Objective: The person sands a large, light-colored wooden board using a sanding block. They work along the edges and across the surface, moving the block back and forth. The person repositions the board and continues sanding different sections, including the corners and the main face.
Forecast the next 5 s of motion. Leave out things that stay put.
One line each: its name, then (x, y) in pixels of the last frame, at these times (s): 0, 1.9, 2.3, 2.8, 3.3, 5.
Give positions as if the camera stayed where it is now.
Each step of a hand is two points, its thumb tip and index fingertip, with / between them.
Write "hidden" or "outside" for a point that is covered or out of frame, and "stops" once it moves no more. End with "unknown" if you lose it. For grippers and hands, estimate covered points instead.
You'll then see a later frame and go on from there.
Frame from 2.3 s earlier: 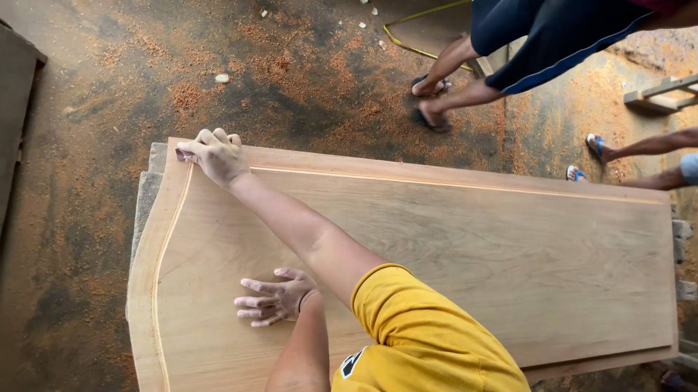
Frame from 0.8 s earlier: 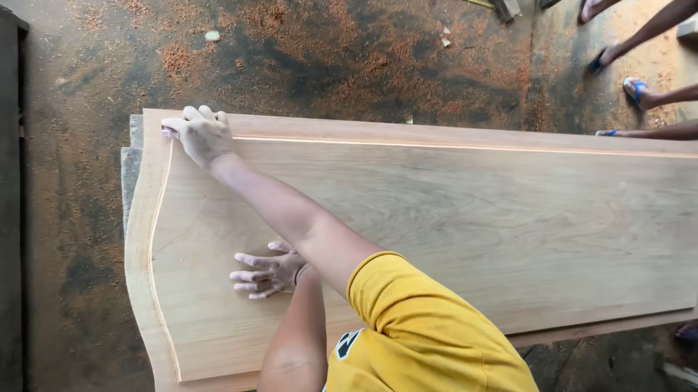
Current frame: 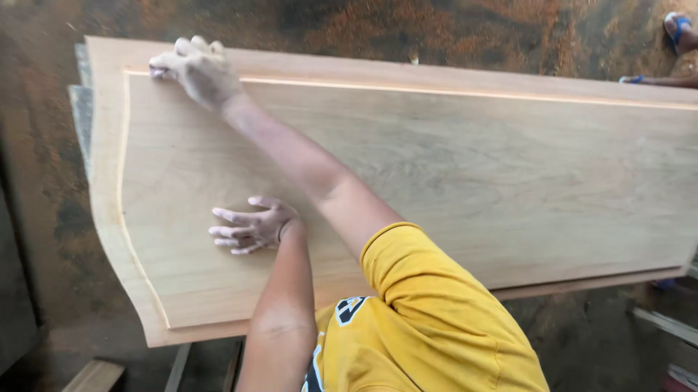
folded reddish-brown sandpaper: (159, 72) (418, 88) (588, 105) outside hidden outside
right hand: (170, 77)/(163, 71) (423, 84)/(417, 83) (584, 100)/(584, 99) outside outside outside

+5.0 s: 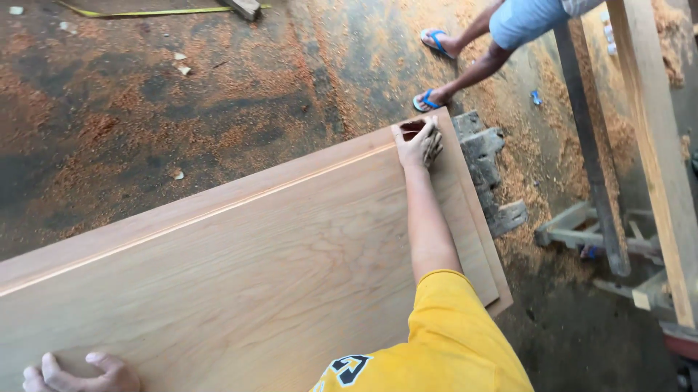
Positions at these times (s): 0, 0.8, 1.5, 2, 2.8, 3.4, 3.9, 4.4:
folded reddish-brown sandpaper: (412, 128) (328, 144) (358, 140) (347, 145) (299, 163) (299, 167) (273, 177) (192, 212)
left hand: (92, 359)/(49, 358) (93, 358)/(47, 359) (91, 358)/(43, 359) (102, 354)/(50, 356) (91, 362)/(43, 364) (96, 366)/(49, 367) (97, 359)/(48, 361) (36, 387)/outside
right hand: (394, 126)/(430, 116) (305, 156)/(328, 139) (324, 140)/(364, 131) (324, 155)/(350, 135) (279, 184)/(300, 152) (282, 188)/(299, 160) (256, 199)/(272, 174) (171, 235)/(177, 209)

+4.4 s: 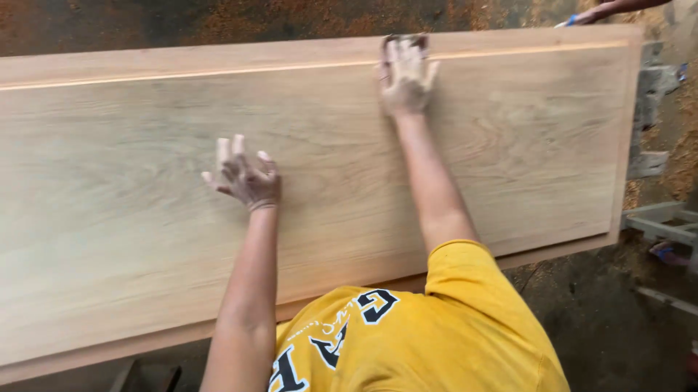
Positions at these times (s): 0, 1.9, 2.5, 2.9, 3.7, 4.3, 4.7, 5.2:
folded reddish-brown sandpaper: (405, 46) (306, 66) hidden hidden (241, 50) (241, 53) (166, 60) (233, 55)
left hand: (260, 154)/(239, 137) (332, 97)/(304, 59) unknown
right hand: (378, 64)/(391, 40) (307, 142)/(325, 125) (298, 140)/(316, 117) (299, 139)/(316, 116) (312, 139)/(327, 115) (308, 139)/(323, 115) stops

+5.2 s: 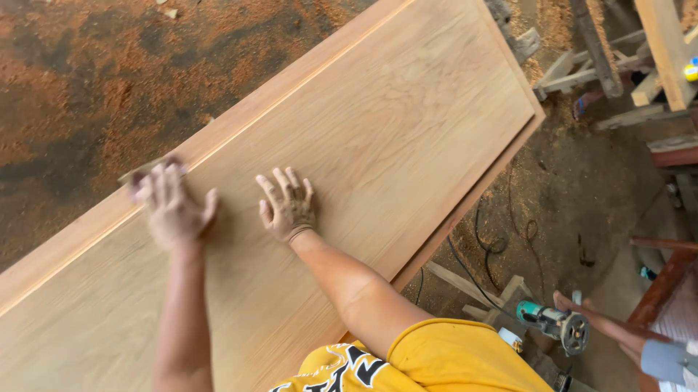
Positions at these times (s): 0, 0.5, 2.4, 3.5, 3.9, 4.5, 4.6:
folded reddish-brown sandpaper: (152, 175) (1, 307) hidden (271, 78) (159, 186) (128, 343) outside
left hand: (209, 195)/(170, 171) (64, 307)/(23, 290) outside (305, 106)/(287, 80) (191, 205)/(174, 181) (108, 374)/(126, 351) outside
right hand: (262, 204)/(258, 178) (269, 204)/(267, 180) (275, 199)/(272, 175) (274, 197)/(272, 179) (272, 195)/(275, 168) (303, 266)/(306, 243) (290, 327)/(289, 312)

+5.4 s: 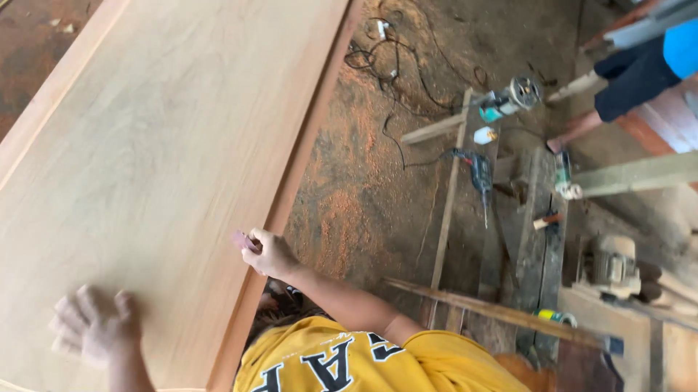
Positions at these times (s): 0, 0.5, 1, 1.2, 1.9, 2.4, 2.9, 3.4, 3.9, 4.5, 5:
folded reddish-brown sandpaper: (245, 242) (179, 274) (158, 340) (143, 340) (24, 279) outside outside outside outside (4, 282) (12, 285)
left hand: (118, 291)/(81, 288) (79, 313)/(31, 322) (28, 378)/outside (7, 366)/outside outside outside outside outside outside outside outside
right hand: (244, 251)/(253, 250) (190, 282)/(183, 274) (119, 368)/(145, 331) (95, 380)/(132, 333) outside/(5, 265) outside outside outside outside outside outside

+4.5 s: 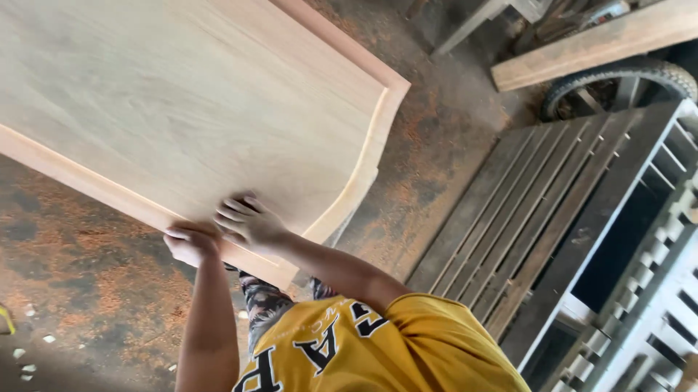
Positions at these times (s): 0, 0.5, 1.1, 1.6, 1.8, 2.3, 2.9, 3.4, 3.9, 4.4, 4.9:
folded reddish-brown sandpaper: (242, 207) (245, 202) (271, 201) (222, 151) (303, 197) (287, 174) (294, 161) (262, 133) (247, 105) (259, 82) (257, 76)
left hand: (168, 231)/(174, 228) (158, 226)/(171, 232) (159, 229)/(170, 227) (163, 221)/(164, 226) (206, 239)/(184, 246) (266, 222)/(236, 222) (210, 204)/(185, 229) stops
right hand: (219, 236)/(214, 218) (229, 232)/(218, 211) (258, 235)/(245, 206) (211, 188)/(196, 165) (308, 230)/(284, 207) (291, 203)/(266, 190) (298, 187)/(273, 169) (259, 160)/(237, 142) (238, 133)/(222, 111) (252, 110)/(240, 82) (248, 107)/(231, 74)

